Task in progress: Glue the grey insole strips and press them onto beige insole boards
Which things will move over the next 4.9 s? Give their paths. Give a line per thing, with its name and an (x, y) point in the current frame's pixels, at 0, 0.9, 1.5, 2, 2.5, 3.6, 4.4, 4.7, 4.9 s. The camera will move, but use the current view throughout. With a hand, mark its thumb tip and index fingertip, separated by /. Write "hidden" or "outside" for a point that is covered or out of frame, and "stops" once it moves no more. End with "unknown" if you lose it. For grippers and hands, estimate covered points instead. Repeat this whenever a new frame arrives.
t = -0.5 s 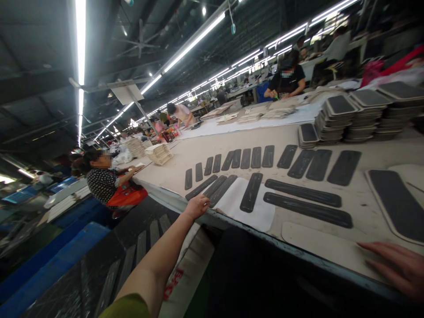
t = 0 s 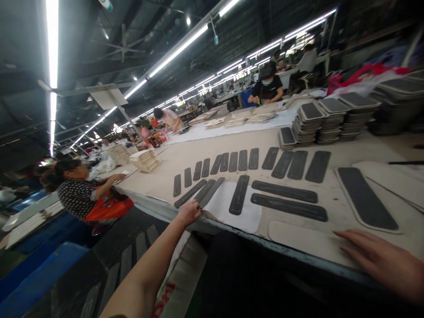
long grey insole strip: (204, 191) (295, 211) (324, 223) (317, 241) (319, 243) (323, 244) (318, 241) stops
beige insole board: hidden (325, 248) (325, 248) (325, 248) (325, 248) (322, 243) (319, 238) stops
left hand: (197, 209)/(198, 208) (260, 204)/(255, 208) (273, 206)/(269, 209) (267, 221)/(267, 225) (271, 225)/(267, 226) (272, 222)/(268, 225) (271, 220)/(270, 217) stops

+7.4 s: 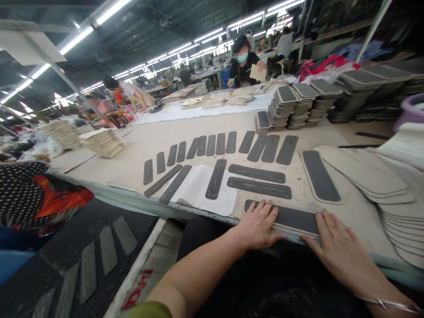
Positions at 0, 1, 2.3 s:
long grey insole strip: (286, 218) (289, 220) (273, 225)
beige insole board: (286, 220) (290, 222) (274, 227)
left hand: (285, 237)/(278, 210) (256, 202)/(253, 193) (243, 182)/(244, 180)
right hand: (306, 240)/(316, 216) (326, 219)/(336, 207) (300, 236)/(295, 231)

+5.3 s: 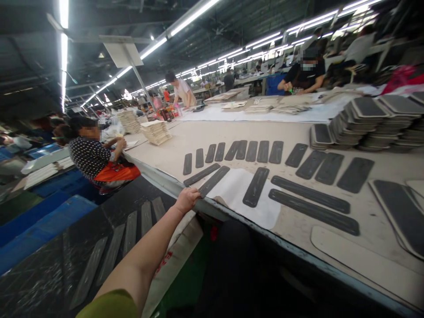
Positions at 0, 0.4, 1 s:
long grey insole strip: (213, 181) (230, 168) outside
left hand: (200, 197)/(202, 198) (210, 175)/(210, 173) (345, 221)/(338, 215)

